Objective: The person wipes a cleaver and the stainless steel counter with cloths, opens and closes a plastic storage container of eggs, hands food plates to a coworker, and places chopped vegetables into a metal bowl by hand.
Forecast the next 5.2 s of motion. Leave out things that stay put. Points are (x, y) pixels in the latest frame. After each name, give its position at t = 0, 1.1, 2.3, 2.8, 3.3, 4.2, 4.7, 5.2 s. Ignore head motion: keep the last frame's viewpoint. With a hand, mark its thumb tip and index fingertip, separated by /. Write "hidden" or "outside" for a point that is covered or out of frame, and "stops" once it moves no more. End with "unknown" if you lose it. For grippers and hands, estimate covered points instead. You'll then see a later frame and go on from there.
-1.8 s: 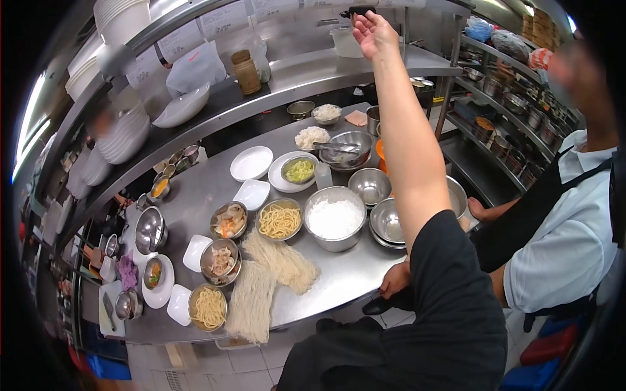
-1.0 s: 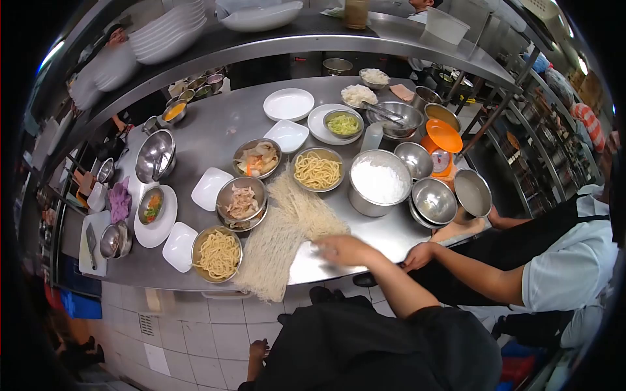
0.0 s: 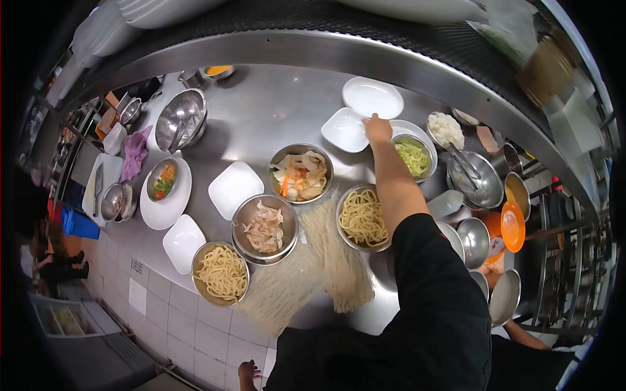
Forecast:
white square dish: (346, 129) (353, 116) stops
left hand: (252, 360)/(255, 363) (226, 345)/(227, 348) (208, 351)/(208, 350) (204, 352)/(205, 353) (164, 312)/(169, 314) (110, 211)/(116, 211) (109, 207)/(114, 209) (98, 145)/(100, 140)
right hand: (363, 121)/(373, 121) (338, 171)/(340, 169) (314, 316)/(314, 314) (322, 316)/(321, 314) (197, 289)/(198, 286) (129, 243)/(131, 244) (131, 260)/(133, 261) (181, 327)/(184, 328)

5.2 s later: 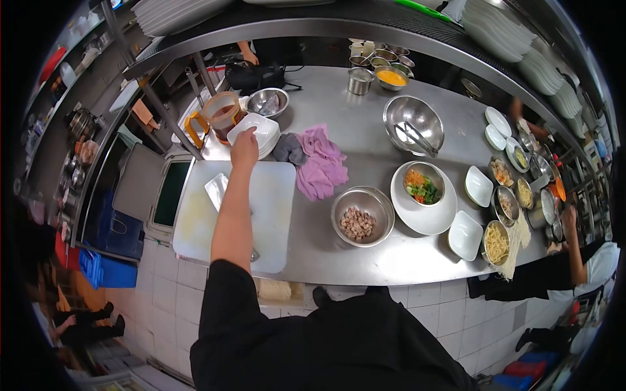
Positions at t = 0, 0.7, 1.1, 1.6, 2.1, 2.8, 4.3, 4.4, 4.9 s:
steel cleaver: (217, 191) (217, 191) (217, 191) (217, 191) (217, 191) (217, 191) (228, 195) (230, 193) (276, 256)
left hand: (253, 137)/(255, 130) (255, 137)/(260, 134) (213, 144)/(209, 144) (183, 305)/(186, 309) (262, 347)/(259, 347) (265, 312)/(266, 314) (207, 334)/(208, 333) (207, 330)/(208, 329) (188, 312)/(189, 312)
right hand: (425, 336)/(424, 336) (418, 346)/(416, 346) (424, 331)/(421, 330) (406, 301)/(406, 302) (339, 318)/(333, 312) (278, 281)/(276, 266) (228, 232)/(226, 217) (230, 228)/(232, 216) (267, 278)/(269, 287)

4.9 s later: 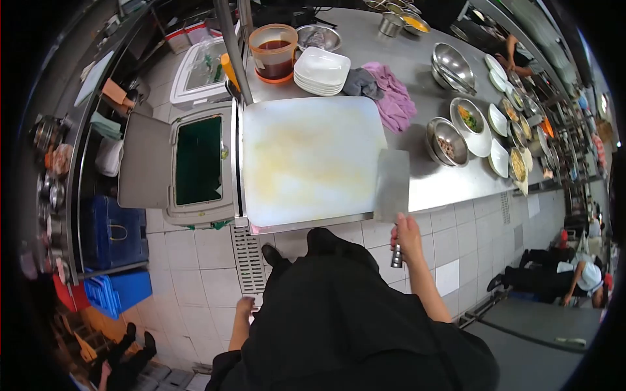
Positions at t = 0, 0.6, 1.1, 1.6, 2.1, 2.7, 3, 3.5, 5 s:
steel cleaver: (392, 191) (387, 160) (303, 128) (289, 152) (318, 163) (342, 178) (256, 167) (251, 166) (314, 148)
left hand: (253, 297)/(252, 298) (224, 273)/(225, 274) (233, 267)/(234, 268) (246, 284)/(246, 286) (233, 266)/(233, 268) (234, 287)/(234, 289) (223, 278)/(224, 279) (237, 292)/(238, 292) (263, 254)/(263, 256)
right hand: (399, 213)/(399, 222) (387, 180)/(400, 171) (316, 147)/(328, 131) (321, 155)/(321, 139) (338, 184)/(349, 165) (338, 209)/(359, 194) (259, 199)/(271, 174) (277, 183)/(262, 173) (401, 232)/(401, 222)

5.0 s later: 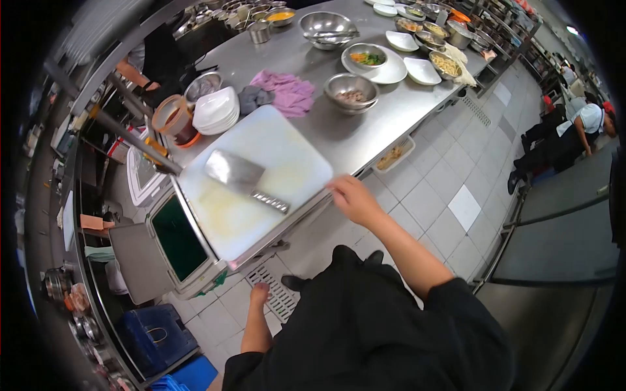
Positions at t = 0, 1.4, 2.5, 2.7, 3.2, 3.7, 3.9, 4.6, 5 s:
large round white plate: (384, 71) (384, 71) (397, 65) (411, 62) (388, 12) (347, 9) stops
metal bowl of chopped vegetables: (367, 57) (367, 57) (378, 51) (390, 47) (370, 11) (332, 10) (331, 8) stops
white square dish: (423, 70) (423, 70) (423, 70) (423, 70) (423, 70) (423, 70) (423, 70) (423, 70) (390, 20)
left hand: (266, 284)/(268, 285) (431, 140)/(428, 140) (398, 73)/(389, 74) (407, 67)/(397, 67) (381, 18)/(378, 19) (344, 14)/(340, 13) (344, 10)/(341, 14) (422, 74)/(417, 77) (391, 23)/(387, 24)
right hand: (335, 195)/(330, 187) (489, 180)/(487, 181) (483, 128)/(482, 130) (480, 119)/(478, 122) (479, 121)/(478, 124) (500, 152)/(499, 156) (495, 151)/(494, 155) (470, 114)/(469, 117) (473, 116)/(473, 118)

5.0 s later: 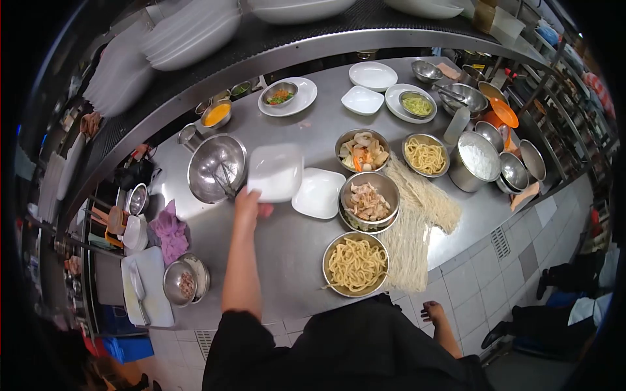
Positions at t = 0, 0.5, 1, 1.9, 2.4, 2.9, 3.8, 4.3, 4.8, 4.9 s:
white square dish: (275, 172) (284, 130) stops
metal bowl with rice residue: (426, 70) (426, 70) (426, 70) (426, 70) (426, 83) (454, 103) (512, 161) (521, 179) (521, 189) (519, 188)
left hand: (259, 191)/(262, 186) (272, 141)/(275, 149) (371, 175)/(367, 173) (437, 78)/(429, 69) (420, 77)/(416, 74) (426, 77)/(420, 71) (398, 89)/(382, 80) (398, 85)/(394, 78) (404, 81)/(403, 74) (403, 81)/(402, 74)
right hand: (424, 304)/(423, 305) (410, 363)/(409, 362) (446, 318)/(444, 318) (500, 301)/(497, 302) (548, 201)/(545, 200) (527, 142)/(522, 139) (531, 154)/(526, 143) (539, 170)/(536, 163) (538, 176)/(536, 170) (537, 175)/(535, 169)

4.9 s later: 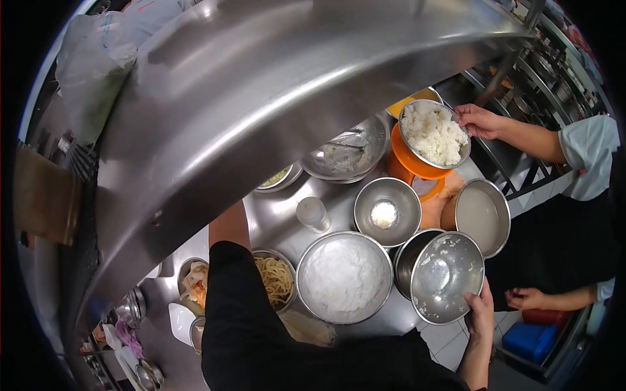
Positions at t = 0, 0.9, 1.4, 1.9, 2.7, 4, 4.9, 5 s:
metal bowl with rice residue: (447, 278) (443, 300) (477, 312) (536, 324) hidden hidden hidden hidden
left hand: (243, 144)/(241, 131) (275, 209)/(268, 181) (430, 381)/(429, 371) (348, 370)/(342, 366) (346, 383)/(348, 384) outside outside outside
right hand: (467, 297)/(472, 270) (476, 332)/(481, 306) (504, 352)/(507, 334) (457, 347)/(457, 342) (430, 306)/(427, 306) (328, 383)/(327, 378) (154, 370)/(157, 366) (158, 368)/(161, 365)

